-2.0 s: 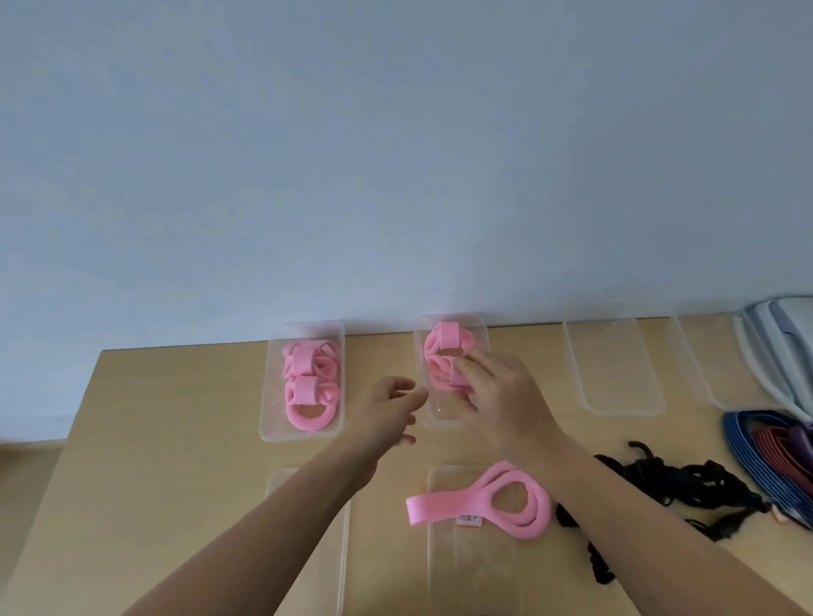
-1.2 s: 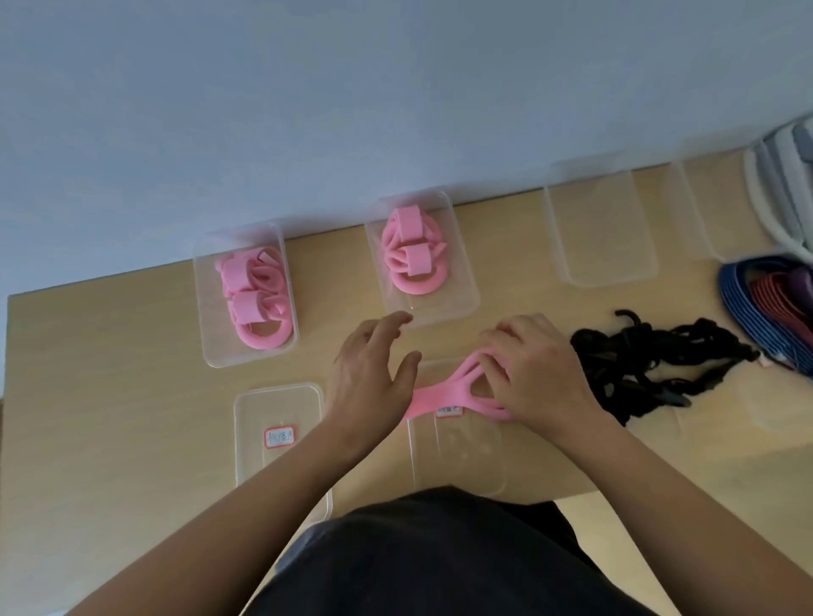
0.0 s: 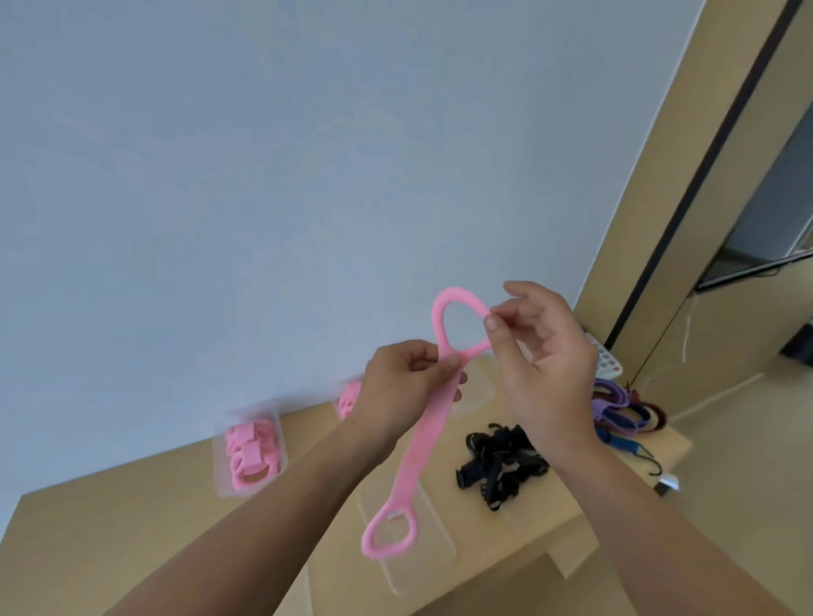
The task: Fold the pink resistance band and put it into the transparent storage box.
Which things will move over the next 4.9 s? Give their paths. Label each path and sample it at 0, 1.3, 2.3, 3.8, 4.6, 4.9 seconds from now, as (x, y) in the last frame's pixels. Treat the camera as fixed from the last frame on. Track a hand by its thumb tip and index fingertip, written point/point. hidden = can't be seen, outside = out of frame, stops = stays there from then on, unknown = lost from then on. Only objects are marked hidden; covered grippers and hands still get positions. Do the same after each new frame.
pink resistance band: (432, 419) (537, 300) (518, 320) (460, 376) (489, 390) (499, 386)
left hand: (455, 357)/(457, 371) (509, 262)/(497, 289) (484, 302)/(454, 291) (428, 324)/(446, 347) (472, 373)/(450, 365) (466, 372)/(478, 386)
right hand: (497, 317)/(502, 288) (488, 272)/(505, 278) (488, 290)/(480, 289) (437, 352)/(437, 344) (468, 365)/(461, 354) (479, 361)/(475, 345)

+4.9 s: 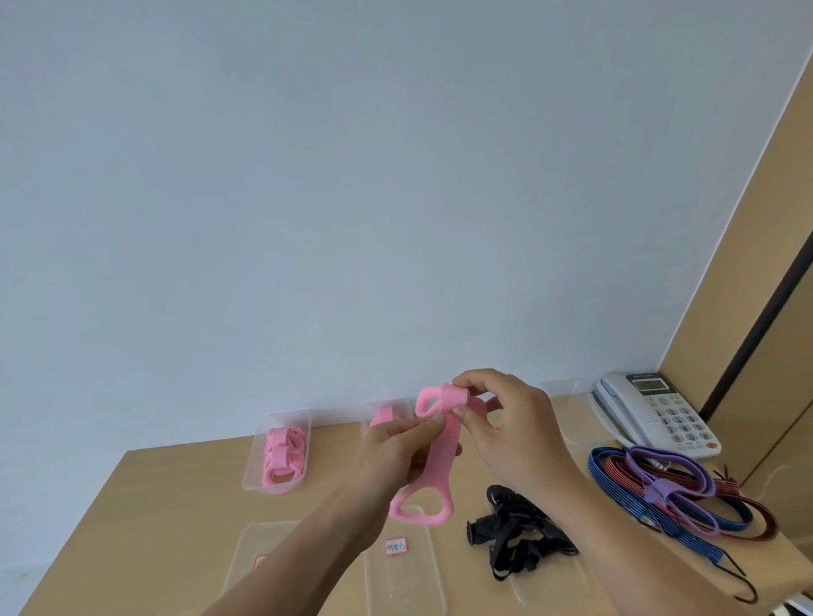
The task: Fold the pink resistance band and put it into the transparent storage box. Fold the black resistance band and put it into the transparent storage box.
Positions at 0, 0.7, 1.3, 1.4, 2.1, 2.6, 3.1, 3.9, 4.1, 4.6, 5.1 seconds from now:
pink resistance band: (441, 438) (445, 449) (454, 458) (456, 458) (466, 467) (451, 495) (395, 492) (383, 459) (389, 455) stops
black strap with hooks: (525, 552) (525, 552) (525, 552) (525, 552) (525, 552) (525, 552) (525, 552) (525, 552) (525, 552) (525, 552) (538, 493)
left hand: (438, 416)/(456, 433) (447, 445)/(459, 437) (445, 411)/(470, 440) (447, 410)/(475, 438) (475, 481)/(471, 437) (465, 494)/(462, 480) (391, 489)/(391, 477) (360, 459)/(360, 453) (361, 446)/(359, 436) (474, 511)/(478, 499) (531, 522)/(516, 463)
right hand: (456, 406)/(451, 389) (456, 432)/(447, 418) (464, 442)/(460, 427) (461, 445)/(462, 427) (471, 458)/(453, 436) (465, 496)/(463, 482) (396, 501)/(395, 478) (384, 456)/(389, 454) (383, 454)/(379, 436) (553, 532)/(539, 497) (553, 491)/(541, 476)

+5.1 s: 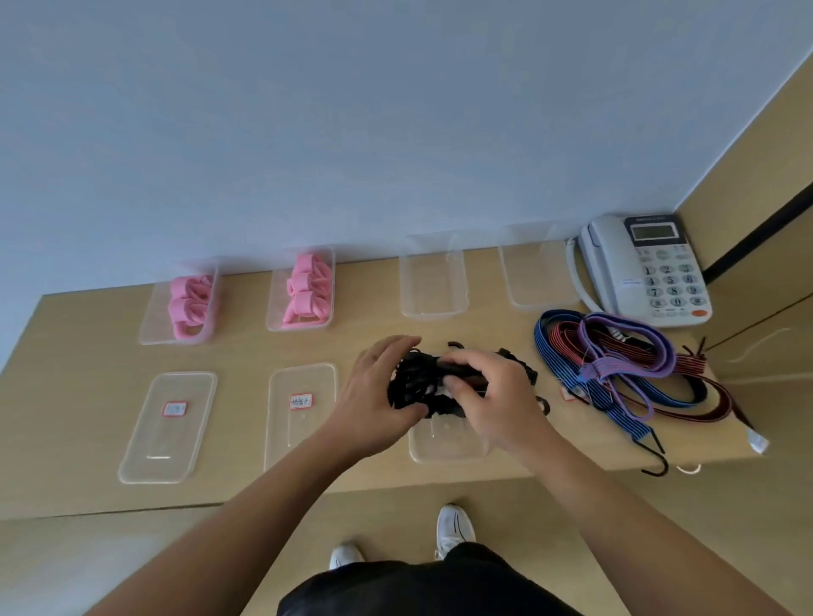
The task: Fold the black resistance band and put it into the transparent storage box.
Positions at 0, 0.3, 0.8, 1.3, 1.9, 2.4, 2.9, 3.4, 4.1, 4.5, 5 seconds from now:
black strap with hooks: (429, 378) (420, 322) (316, 317) (283, 310) (240, 348) (280, 456) (258, 550) (323, 528) (324, 479) (350, 436) (331, 446)
left hand: (418, 405)/(418, 340) (409, 378)/(409, 365) (313, 377)/(307, 354) (201, 423)/(232, 370) (161, 470)/(189, 394) (230, 524)/(265, 454) (256, 515)/(274, 549) (281, 524)/(330, 510) (298, 531)/(347, 504) (294, 423)/(363, 442) (245, 372)/(336, 424)
right hand: (448, 378)/(437, 360) (443, 332)/(429, 319) (450, 287)/(421, 268) (365, 460)/(357, 444) (277, 518)/(282, 486) (273, 547)/(244, 461) outside/(165, 547) (239, 493)/(199, 477) (278, 463)/(275, 396) (326, 385)/(347, 335) (288, 437)/(253, 412)

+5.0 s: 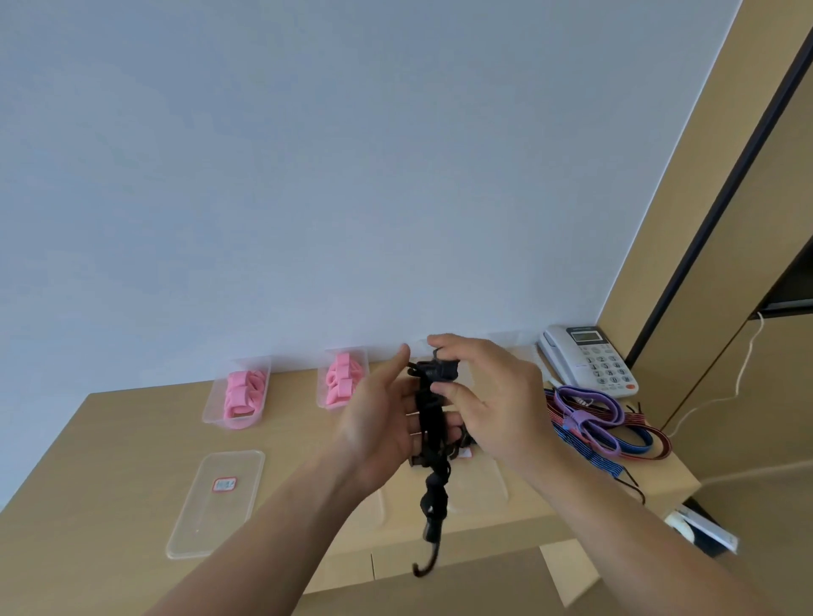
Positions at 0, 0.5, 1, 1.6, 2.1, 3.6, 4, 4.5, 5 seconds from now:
black strap with hooks: (432, 425) (435, 420) (452, 402) (471, 428) (454, 403) (432, 383) (447, 354) (427, 360) (433, 356)
left hand: (415, 348)/(456, 381) (441, 377)/(466, 379) (440, 373)/(466, 397) (455, 369)/(504, 414) (453, 363)/(473, 376) (417, 350)/(441, 375) (427, 354)/(417, 361) (429, 385)/(421, 386) (425, 374)/(414, 367)
right hand: (440, 379)/(438, 351) (443, 389)/(444, 341) (452, 391)/(461, 349) (471, 392)/(474, 357) (456, 419)/(468, 379) (421, 398)/(422, 380) (448, 364)/(455, 347) (445, 367)/(439, 357) (436, 366)/(442, 351)

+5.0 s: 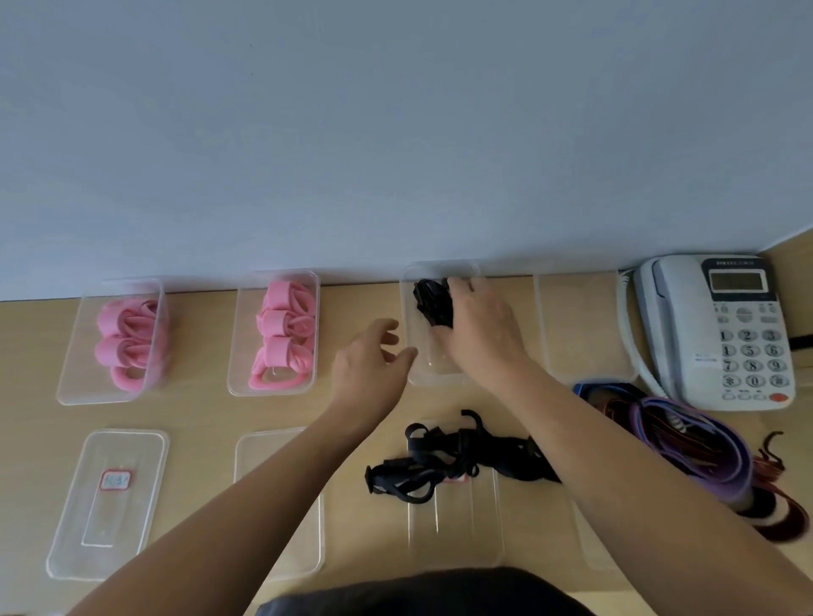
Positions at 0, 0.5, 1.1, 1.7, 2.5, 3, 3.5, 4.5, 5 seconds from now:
black strap with hooks: (433, 301) (441, 319) stops
black strap with hooks: (457, 457) (441, 458) (447, 539) outside outside outside outside outside outside
left hand: (410, 345)/(397, 322) (407, 423)/(412, 411) outside/(391, 507) unknown
right hand: (434, 324)/(451, 293) (458, 485)/(477, 416) (478, 551)/(433, 519) outside outside unknown

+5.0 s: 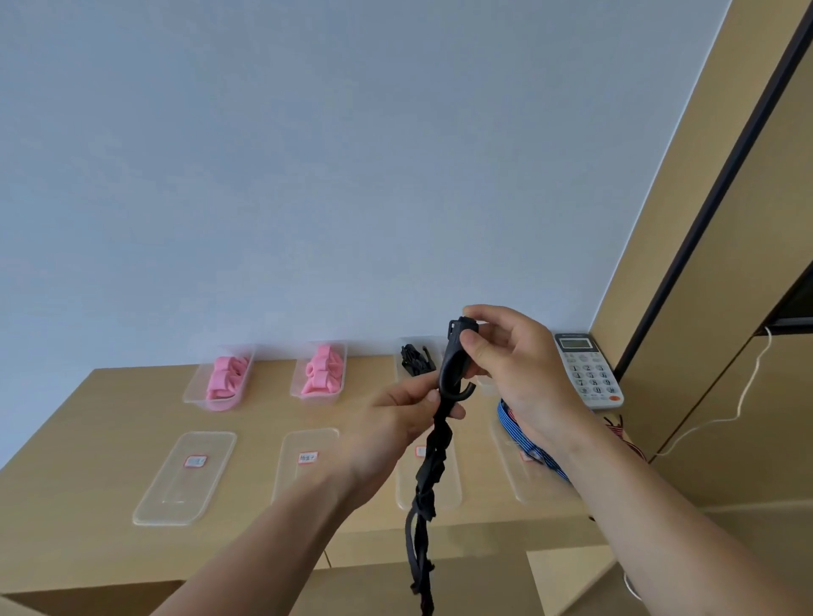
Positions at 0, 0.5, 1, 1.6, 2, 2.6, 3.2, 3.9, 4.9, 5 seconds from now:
black strap with hooks: (438, 432) (427, 426) (437, 444) (447, 428) (447, 419) (447, 432) (449, 425) (458, 427) (462, 420) (461, 408)
left hand: (443, 394)/(467, 380) (437, 403)/(457, 413) (430, 359)/(449, 376) (452, 371)/(453, 375) (448, 394)/(466, 427) (443, 363)/(466, 378) (457, 383)/(478, 426) (438, 390)/(480, 421) (456, 374)/(496, 401) (444, 368)/(488, 408)
right hand: (461, 335)/(460, 318) (459, 330)/(458, 307) (447, 418)/(430, 405) (452, 388)/(452, 365) (469, 359)/(470, 335) (452, 393)/(445, 388) (455, 402)/(472, 356) (452, 399)/(462, 356) (465, 397)/(473, 367) (465, 387)/(469, 356)

